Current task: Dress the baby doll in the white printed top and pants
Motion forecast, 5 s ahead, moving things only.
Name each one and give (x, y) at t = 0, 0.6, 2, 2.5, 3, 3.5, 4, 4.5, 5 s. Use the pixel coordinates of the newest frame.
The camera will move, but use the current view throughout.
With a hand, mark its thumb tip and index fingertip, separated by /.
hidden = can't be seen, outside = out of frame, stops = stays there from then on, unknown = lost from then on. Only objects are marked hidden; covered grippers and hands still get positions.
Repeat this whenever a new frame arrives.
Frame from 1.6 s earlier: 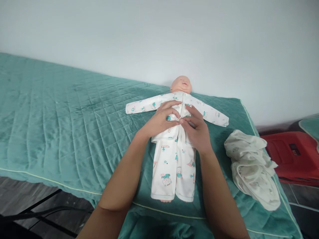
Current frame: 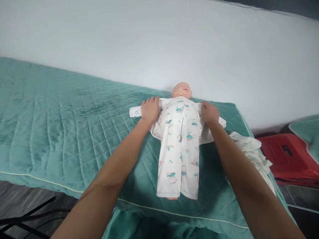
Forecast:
baby doll: (180, 123) (180, 125) (186, 128) (182, 126) (182, 126) (179, 123) (175, 119) (174, 116) (172, 118)
white top with teal print: (158, 123) (154, 123) (157, 123) (157, 123) (204, 128) (205, 132) (202, 130) (202, 127) (199, 125)
left hand: (155, 103)/(158, 100) (153, 104)/(154, 104) (148, 108)/(150, 101) (151, 108)/(152, 101) (176, 107)/(182, 105) (201, 115)/(202, 111) (201, 113)/(200, 111) (197, 111)/(200, 108) (190, 106)/(194, 104)
right hand: (203, 106)/(200, 106) (163, 108)/(159, 105) (164, 106)/(160, 102) (195, 105)/(193, 100) (206, 113)/(203, 108) (205, 111)/(203, 110) (209, 111)/(205, 112) (210, 110)/(207, 112) (215, 111)/(212, 112)

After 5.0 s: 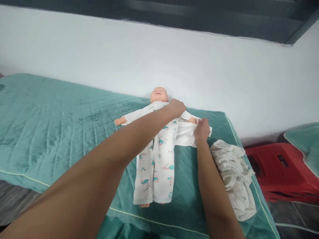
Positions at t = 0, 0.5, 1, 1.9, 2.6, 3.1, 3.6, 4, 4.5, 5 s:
baby doll: (159, 126) (157, 131) (158, 128) (153, 133) stops
white pants with teal print: (156, 161) (156, 161) (156, 161) (149, 159) (151, 163) (153, 168) (153, 171) (155, 162) (153, 164) (150, 174)
left hand: (177, 115)/(181, 113) (177, 118)/(181, 115) (182, 122)/(185, 119) (157, 121)/(157, 116) (156, 124)/(154, 125) (144, 137)/(141, 139) (140, 140)/(142, 137) (143, 132)/(145, 129) (137, 151)/(140, 147) (139, 164)/(140, 162)
right hand: (201, 120)/(199, 120) (199, 119)/(198, 118) (202, 118)/(200, 117) (160, 126)/(166, 113) (160, 129)/(167, 130) (167, 139)/(174, 142) (167, 147)/(176, 151) (167, 144)/(174, 143) (169, 145)/(171, 143) (159, 156)/(164, 154)

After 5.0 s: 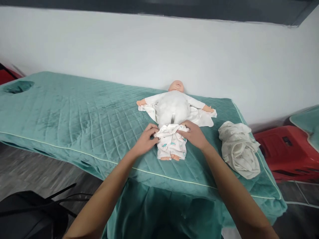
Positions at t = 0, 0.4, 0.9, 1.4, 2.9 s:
white pants with teal print: (171, 141) (171, 143) (172, 145) (172, 155) (211, 181)
left hand: (160, 136)/(161, 135) (163, 140)/(163, 137) (167, 158)/(168, 142) (159, 166)/(166, 154) unknown
right hand: (177, 130)/(179, 129) (176, 151)/(178, 144) (174, 158)/(175, 146) (177, 167)/(179, 158) unknown

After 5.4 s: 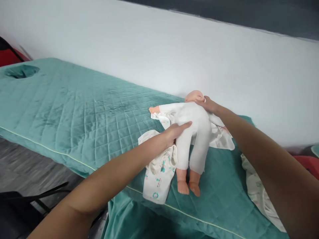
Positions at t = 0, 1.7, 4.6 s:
baby doll: (193, 124) (128, 106) (128, 106)
white top with teal print: (217, 134) (209, 137) hidden
white pants with teal print: (159, 169) (185, 159) hidden
white top with beige print: (262, 199) (262, 199) (265, 178)
white pants with beige print: (249, 167) (249, 167) (270, 167)
left hand: (193, 122)/(191, 125) (185, 143)/(187, 136) (175, 173)/(174, 166)
right hand: (195, 101)/(201, 95) (198, 124)/(191, 124) (264, 185)/(276, 173)

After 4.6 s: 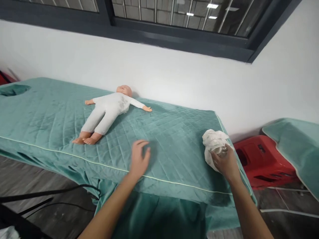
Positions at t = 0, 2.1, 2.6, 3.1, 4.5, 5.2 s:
white top with beige print: (215, 147) (178, 140) (177, 141) (175, 131) (169, 139) (171, 131)
white pants with beige print: (214, 138) hidden hidden (224, 156) stops
left hand: (147, 150)/(146, 145) (159, 129)/(158, 129) (163, 131)/(160, 130) (175, 113)/(181, 113) (163, 128)/(163, 123) (164, 118)/(162, 115)

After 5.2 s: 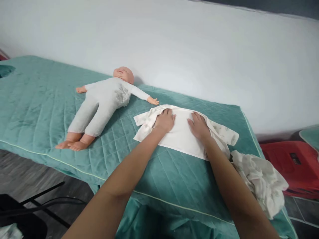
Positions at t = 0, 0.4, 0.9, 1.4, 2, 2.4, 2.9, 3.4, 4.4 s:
baby doll: (106, 97) (106, 97) (106, 97) (106, 97) (106, 97) (106, 97) (106, 97) (110, 98) (186, 126)
left hand: (175, 115)/(172, 110) (177, 122)/(173, 114) (155, 139)/(158, 129) (136, 117)/(136, 117) (134, 105)/(132, 102) (132, 110)/(133, 108) (88, 102)/(81, 94) (94, 91)/(105, 100) (173, 120)/(175, 121)
right hand: (189, 119)/(191, 113) (188, 124)/(193, 117) (190, 158)/(194, 143) (170, 137)/(174, 125) (204, 118)/(203, 113) (205, 120)/(204, 113) (138, 104)/(146, 92) (112, 74)/(124, 76) (194, 101)/(201, 100)

